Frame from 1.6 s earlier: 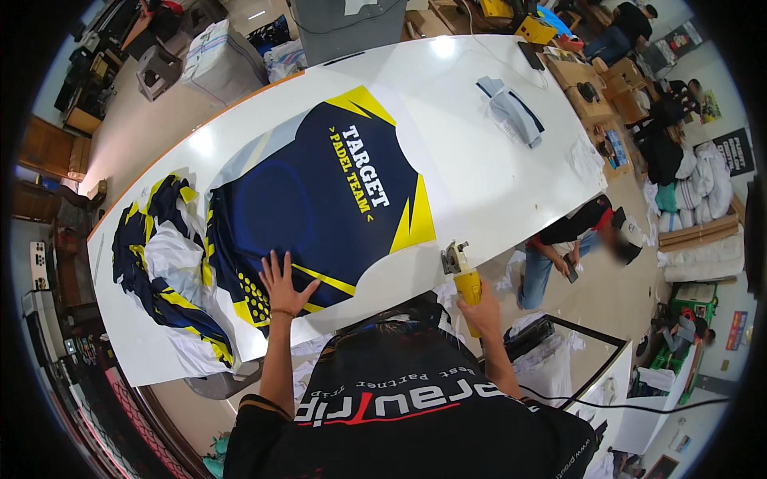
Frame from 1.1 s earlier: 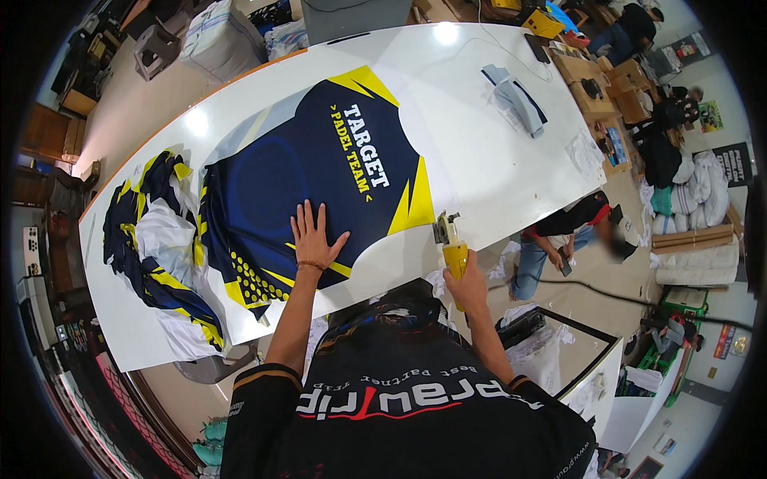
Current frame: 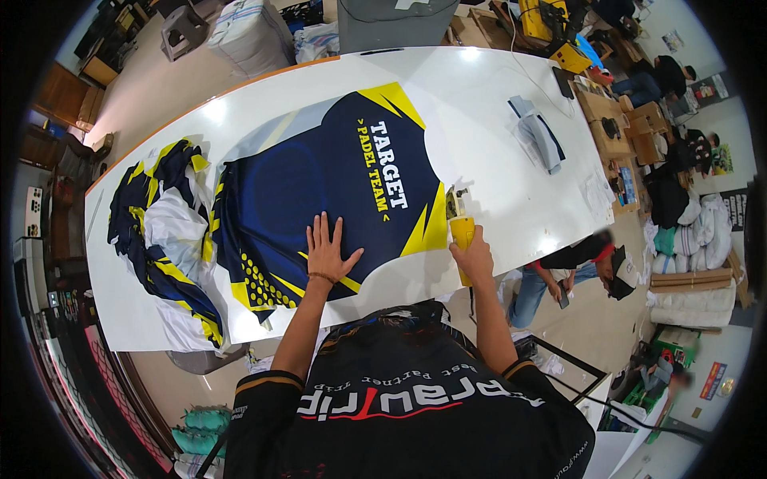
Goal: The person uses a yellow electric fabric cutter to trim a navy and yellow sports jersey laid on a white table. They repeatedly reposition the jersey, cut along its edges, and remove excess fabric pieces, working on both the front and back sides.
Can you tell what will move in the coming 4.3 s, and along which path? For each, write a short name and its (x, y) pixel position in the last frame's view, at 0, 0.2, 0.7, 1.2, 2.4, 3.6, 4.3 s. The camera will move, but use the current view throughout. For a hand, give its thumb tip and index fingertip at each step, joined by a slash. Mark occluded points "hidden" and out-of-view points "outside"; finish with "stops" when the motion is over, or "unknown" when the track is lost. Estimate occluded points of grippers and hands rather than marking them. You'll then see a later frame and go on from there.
yellow electric fabric cutter: (461, 228) (461, 212) (464, 191) (472, 198) (442, 158) (446, 139) (428, 103)
right hand: (452, 246)/(473, 233) (453, 231)/(472, 219) (460, 212)/(476, 195) (474, 219)/(481, 194) (439, 178)/(459, 164) (447, 160)/(462, 144) (430, 123)/(443, 109)

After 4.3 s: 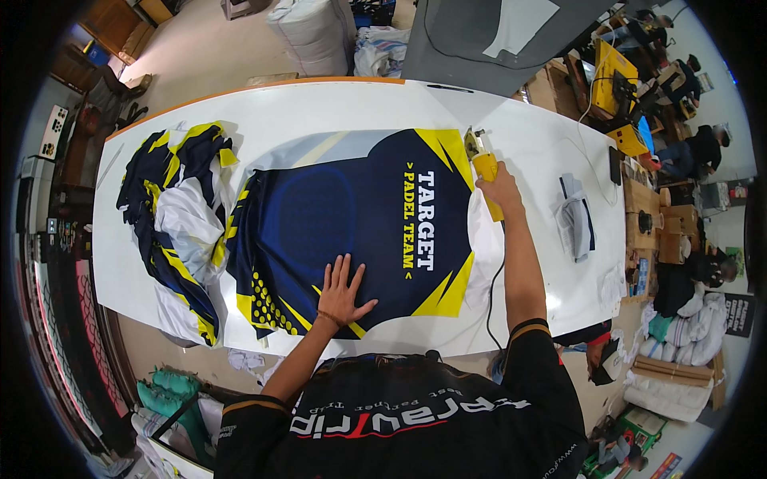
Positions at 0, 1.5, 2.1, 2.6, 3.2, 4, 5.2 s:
yellow electric fabric cutter: (484, 164) (529, 227) (529, 242) stops
navy and yellow jersey panel with TARGET PADEL TEAM text: (352, 230) (352, 230) (320, 239) (295, 267) (361, 308) (283, 298) (108, 262)
white fabric offcut strip: (483, 245) (416, 317) hidden hidden hidden hidden hidden
left hand: (374, 302)/(361, 264) (413, 316)/(418, 318) (256, 353)/(244, 349) (330, 302)/(318, 277) (347, 300)/(359, 279) (256, 307)/(266, 289) (195, 272)/(190, 275)
right hand: (479, 183)/(495, 169) (524, 238)/(535, 234) (346, 295)/(357, 248) (333, 334)/(325, 322) (383, 324)/(376, 294) (376, 305)/(371, 275) (402, 260)/(407, 269)

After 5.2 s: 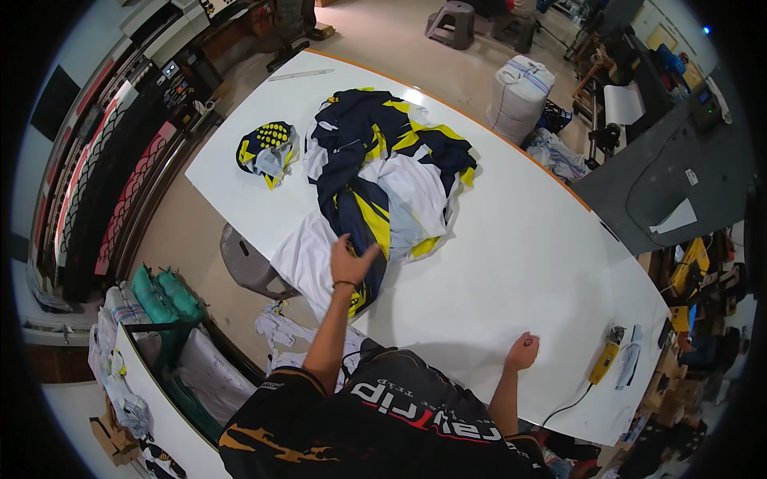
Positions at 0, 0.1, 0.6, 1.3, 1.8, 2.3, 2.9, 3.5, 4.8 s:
navy and yellow jersey panel with TARGET PADEL TEAM text: (267, 152) (267, 152) (267, 152) (266, 149) (305, 109) (334, 87) stops
navy and yellow jersey panel with crest and white margins: (360, 228) (358, 225) (387, 252) (361, 200) (371, 222) (396, 198) (596, 331) (638, 275) (607, 342)
left hand: (366, 240)/(351, 237) (372, 251)/(359, 249) (436, 298)/(433, 290) (286, 170)/(259, 159) (309, 129)/(301, 117) (381, 181)/(379, 166) (456, 291)/(469, 262) (487, 105)/(491, 87) (450, 107)/(464, 105)
right hand: (529, 333)/(527, 341) (528, 332)/(525, 340) (455, 315)/(476, 290) (375, 180)/(372, 164) (394, 208)/(396, 201) (418, 222)/(422, 201) (703, 336)/(708, 322) unknown

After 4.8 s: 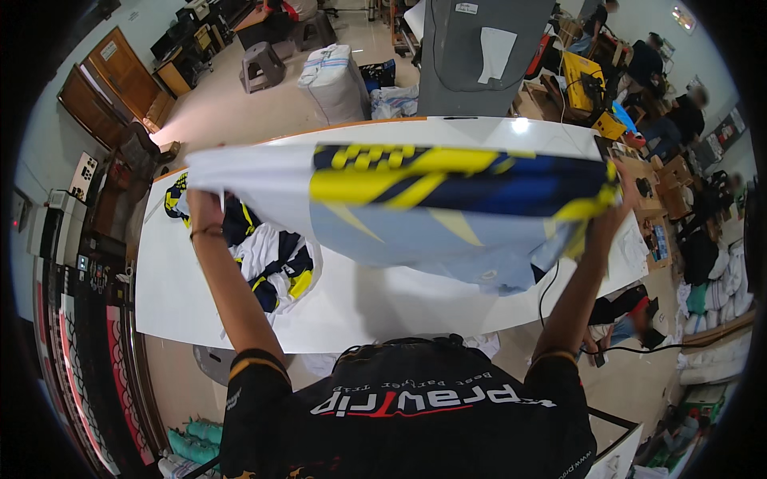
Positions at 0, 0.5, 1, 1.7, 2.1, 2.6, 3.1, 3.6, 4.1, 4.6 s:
yellow electric fabric cutter: (552, 217) (552, 217) (552, 217) (552, 217) (552, 217) (543, 220) (517, 278) (486, 292) (480, 278) (473, 271)
navy and yellow jersey panel with crest and white margins: (431, 204) (407, 115) (373, 217) (366, 220) (362, 240) (360, 238) (362, 248) stops
left hand: (208, 159)/(222, 148) (116, 146)/(123, 117) (209, 278)/(203, 274) (419, 288)/(417, 265) (379, 343)/(377, 334) (436, 319)/(438, 288) (427, 320)/(422, 310) (425, 322)/(427, 306) stops
right hand: (603, 171)/(605, 162) (654, 149)/(647, 128) (494, 295)/(488, 288) (481, 267)/(485, 254) (484, 268)/(487, 266) (533, 214)/(543, 224) (508, 285)/(524, 285) (483, 310)/(497, 287) (481, 297)/(492, 272) (475, 290)/(485, 267)

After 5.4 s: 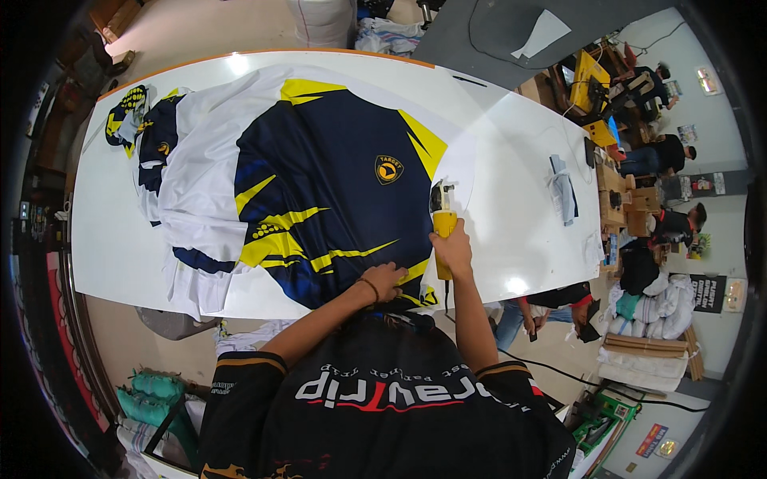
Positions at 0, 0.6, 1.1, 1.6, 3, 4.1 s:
yellow electric fabric cutter: (443, 219) (448, 192) (460, 160) (471, 172) (524, 263) (521, 273)
navy and yellow jersey panel with crest and white margins: (337, 194) (337, 194) (337, 194) (329, 197) (371, 240) (370, 215)
left hand: (400, 294)/(406, 274) (402, 299)/(409, 278) (403, 300)/(409, 281) (410, 258)/(413, 243) (464, 283)/(459, 257) (357, 95)/(340, 82)
right hand: (432, 235)/(455, 226) (437, 202)/(460, 200) (450, 165)/(472, 168) (461, 175)/(473, 176) (510, 269)/(516, 263) (512, 280)/(515, 275)

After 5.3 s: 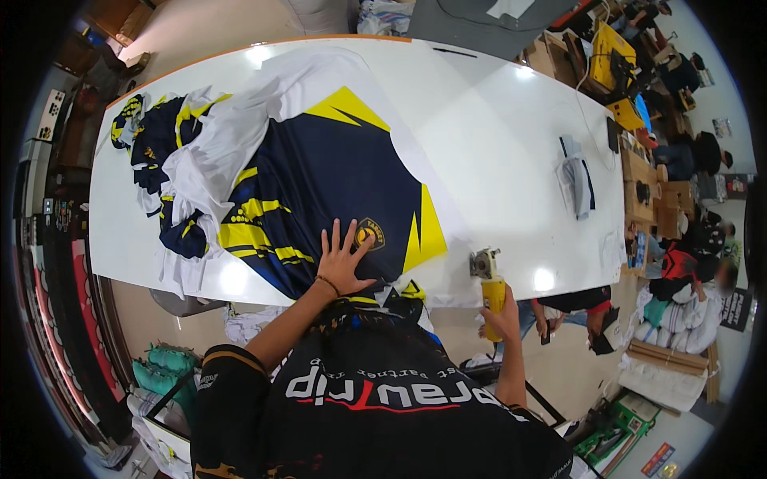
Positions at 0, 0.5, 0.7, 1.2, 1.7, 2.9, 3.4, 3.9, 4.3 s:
yellow electric fabric cutter: (493, 291) (472, 280) (471, 277) (469, 270) (463, 244) (436, 150) (413, 120) (378, 88) (379, 86)
left hand: (373, 281)/(373, 236) (385, 235)/(370, 197) stops
right hand: (485, 313)/(501, 285) (463, 295)/(485, 272) (463, 291)/(483, 269) (462, 284)/(481, 260) (456, 259)/(473, 235) (433, 167)/(443, 142) (412, 136)/(420, 112) (379, 103)/(387, 83) (381, 102)/(391, 86)

